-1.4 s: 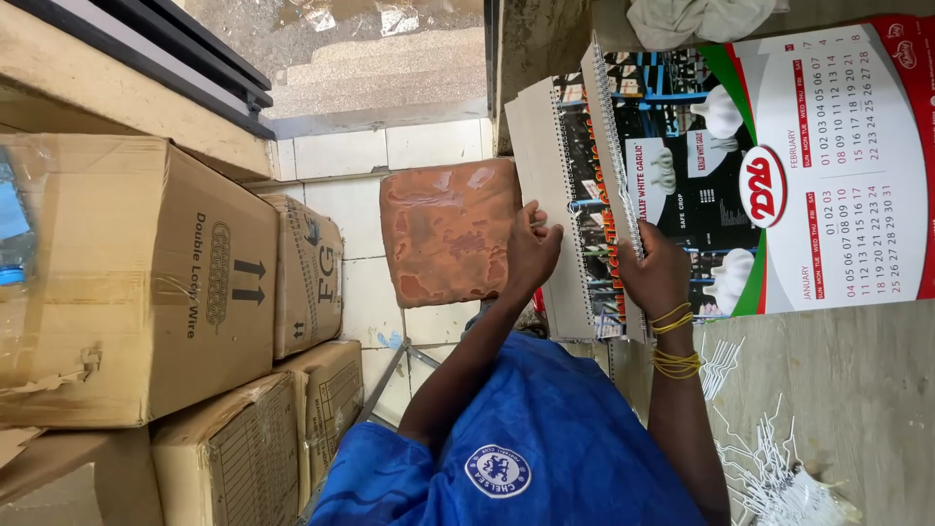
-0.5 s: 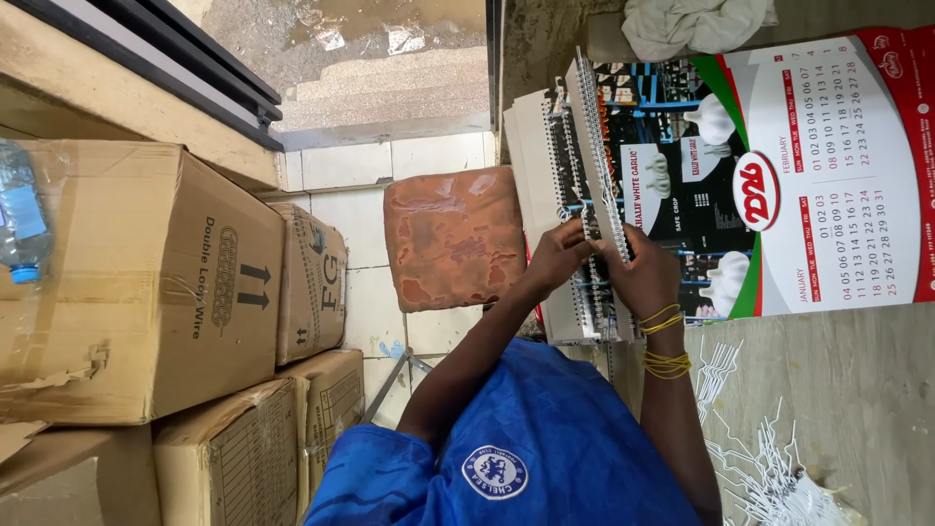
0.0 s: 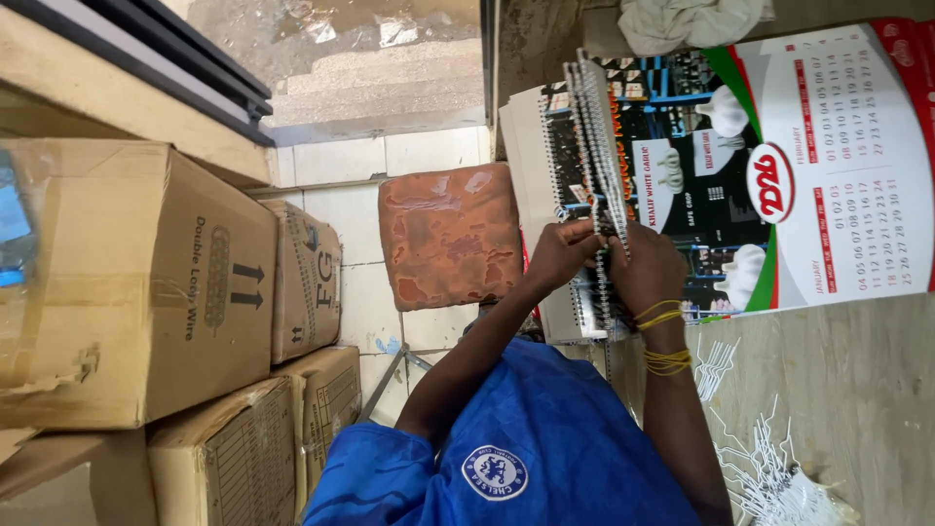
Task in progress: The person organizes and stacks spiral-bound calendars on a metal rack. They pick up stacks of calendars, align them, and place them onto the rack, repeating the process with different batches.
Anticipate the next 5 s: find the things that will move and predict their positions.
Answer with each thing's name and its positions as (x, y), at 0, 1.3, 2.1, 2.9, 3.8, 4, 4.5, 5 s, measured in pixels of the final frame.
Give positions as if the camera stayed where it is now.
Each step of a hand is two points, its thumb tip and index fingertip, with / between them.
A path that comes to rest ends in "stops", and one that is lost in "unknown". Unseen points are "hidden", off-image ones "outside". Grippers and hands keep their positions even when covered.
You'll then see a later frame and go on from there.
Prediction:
left hand: (605, 238)/(605, 219) (582, 213)/(578, 193) (579, 213)/(585, 203) (598, 228)/(593, 212) (591, 217)/(588, 205) (535, 212)/(519, 199) (559, 222)/(526, 195) (534, 200)/(532, 192)
right hand: (612, 241)/(624, 226) (604, 239)/(622, 229) (612, 236)/(620, 232) (634, 248)/(648, 227) (607, 253)/(627, 227) (616, 251)/(631, 225) stops

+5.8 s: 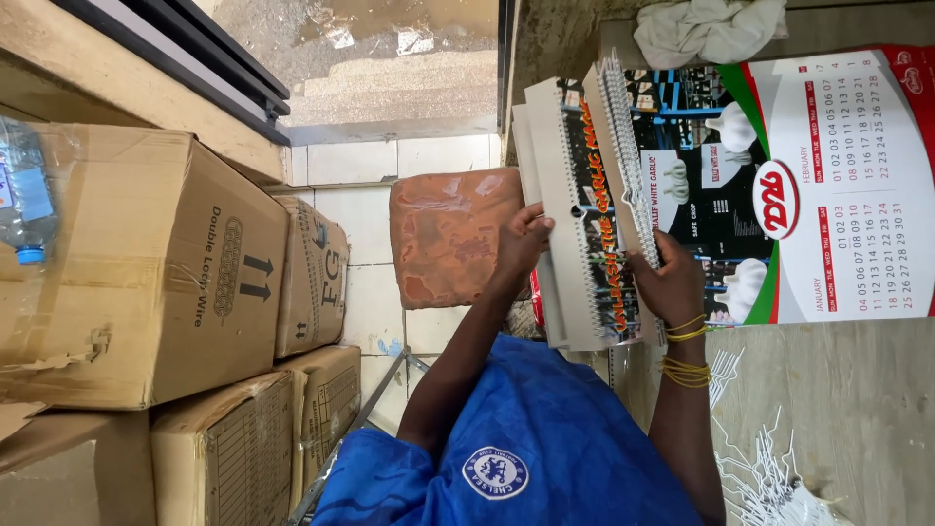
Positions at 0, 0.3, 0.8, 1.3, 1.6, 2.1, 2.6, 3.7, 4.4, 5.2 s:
stack of spiral-bound calendars: (763, 200) (765, 196) (761, 192) (749, 192) (774, 185) (746, 190) (754, 190) (749, 189) stops
left hand: (550, 220)/(547, 202) (583, 219)/(584, 200) (594, 221)/(592, 198) (551, 226)/(539, 211) (549, 227)/(549, 217) (602, 224)/(605, 198) (544, 219)/(531, 209) (541, 197)/(568, 192) (565, 213)/(574, 201) (546, 215)/(557, 214)
right hand: (623, 249)/(645, 228) (610, 243)/(636, 226) (584, 253)/(628, 220) (621, 263)/(643, 219) (650, 258)/(672, 236) (586, 250)/(627, 233) (628, 244)/(649, 226) (588, 236)/(634, 218) (594, 230)/(632, 211) (589, 238)/(628, 221)

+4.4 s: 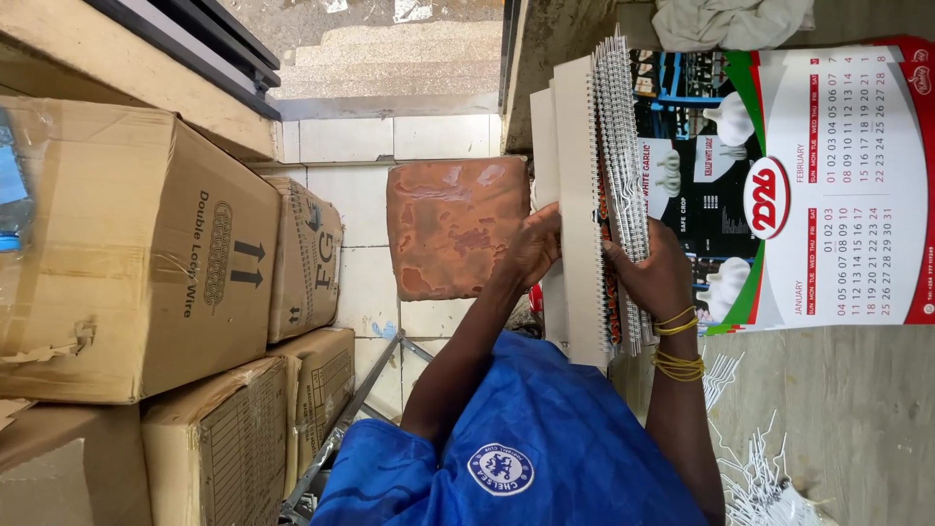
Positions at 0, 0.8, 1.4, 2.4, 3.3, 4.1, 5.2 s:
left hand: (568, 214)/(578, 200) (549, 215)/(560, 214) (570, 219)/(569, 207) (589, 217)/(590, 239) (532, 210)/(533, 200) (571, 207)/(534, 183) (588, 222)/(577, 237)
right hand: (600, 236)/(638, 215) (594, 243)/(633, 225) (597, 250)/(620, 233) (594, 254)/(630, 227) (593, 244)/(637, 223) (608, 250)/(644, 217) (602, 238)/(637, 213)

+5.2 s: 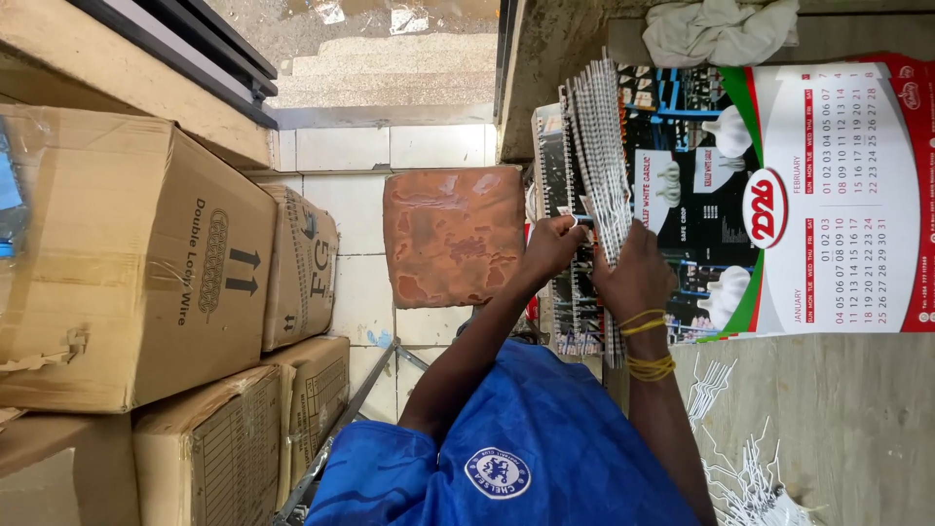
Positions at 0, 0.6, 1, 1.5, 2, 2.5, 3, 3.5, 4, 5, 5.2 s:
left hand: (585, 233)/(574, 248) (584, 222)/(590, 241) (549, 209)/(528, 201) (571, 206)/(558, 183) (584, 204)/(588, 204) (576, 204)/(574, 229) (575, 223)/(587, 202) (568, 223)/(566, 215) (598, 233)/(567, 211) (601, 223)/(611, 230) (595, 228)/(613, 218)
right hand: (599, 249)/(634, 224) (571, 257)/(631, 215) (601, 255)/(640, 216) (595, 249)/(642, 214) (594, 245)/(643, 214) (581, 248)/(627, 216) (597, 253)/(639, 207) (604, 244)/(650, 209) (612, 246)/(653, 208) (618, 246)/(651, 212) (604, 241)/(649, 215)

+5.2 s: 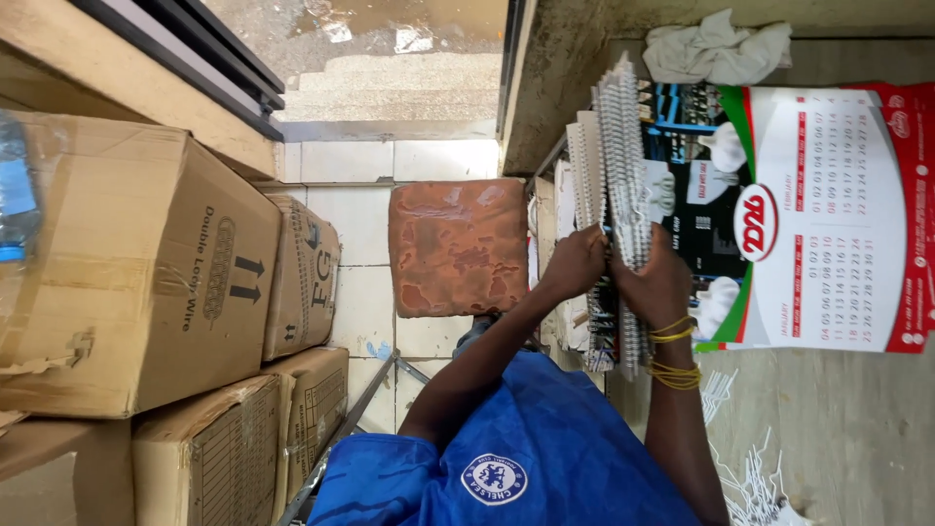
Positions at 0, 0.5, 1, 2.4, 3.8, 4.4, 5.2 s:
stack of spiral-bound calendars: (752, 222) (753, 220) (756, 221) (771, 219) (781, 219) (785, 199) (707, 210)
left hand: (598, 238)/(615, 229) (589, 234)/(573, 206) (614, 250)/(605, 252) (605, 240)/(579, 241) (640, 242)/(641, 240) (659, 229)/(655, 222) (543, 210)/(543, 212)
right hand: (607, 249)/(650, 225) (605, 267)/(648, 222) (609, 270)/(650, 226) (616, 274)/(629, 247) (832, 313)/(847, 305) (872, 296)/(879, 291) (929, 257)/(870, 258)

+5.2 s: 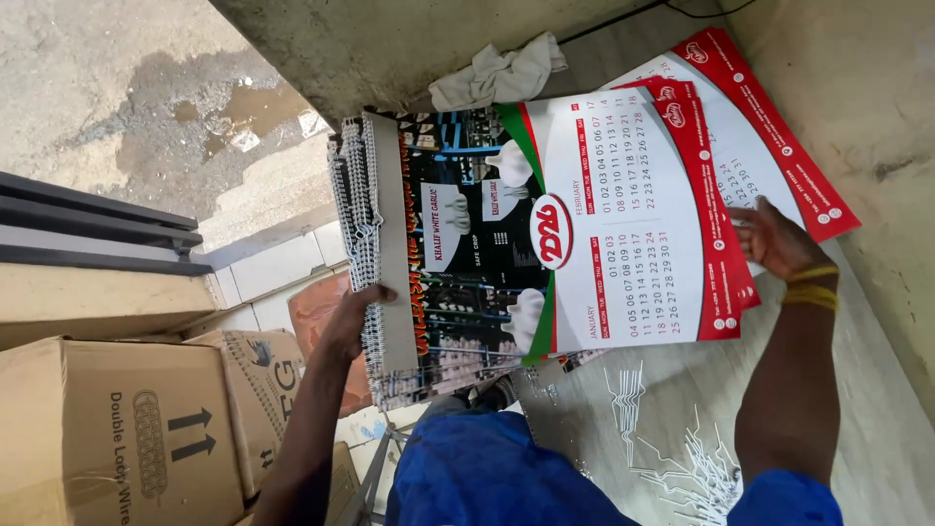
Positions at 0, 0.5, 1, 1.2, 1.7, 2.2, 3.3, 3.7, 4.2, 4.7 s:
stack of spiral-bound calendars: (544, 234) (558, 220) (725, 129) (722, 158) (699, 174) (702, 155) (710, 141) (784, 300) outside outside
left hand: (388, 298)/(394, 296) (416, 264)/(409, 257) (509, 186)/(486, 104) (497, 181)/(494, 126) (480, 156)/(451, 50) (503, 103)/(469, 13) (480, 111)/(466, 51) (515, 218)/(509, 183) outside outside
right hand: (759, 198)/(720, 212) (708, 184)/(727, 168) outside (892, 312)/outside outside (909, 307)/outside (930, 246)/outside outside outside outside

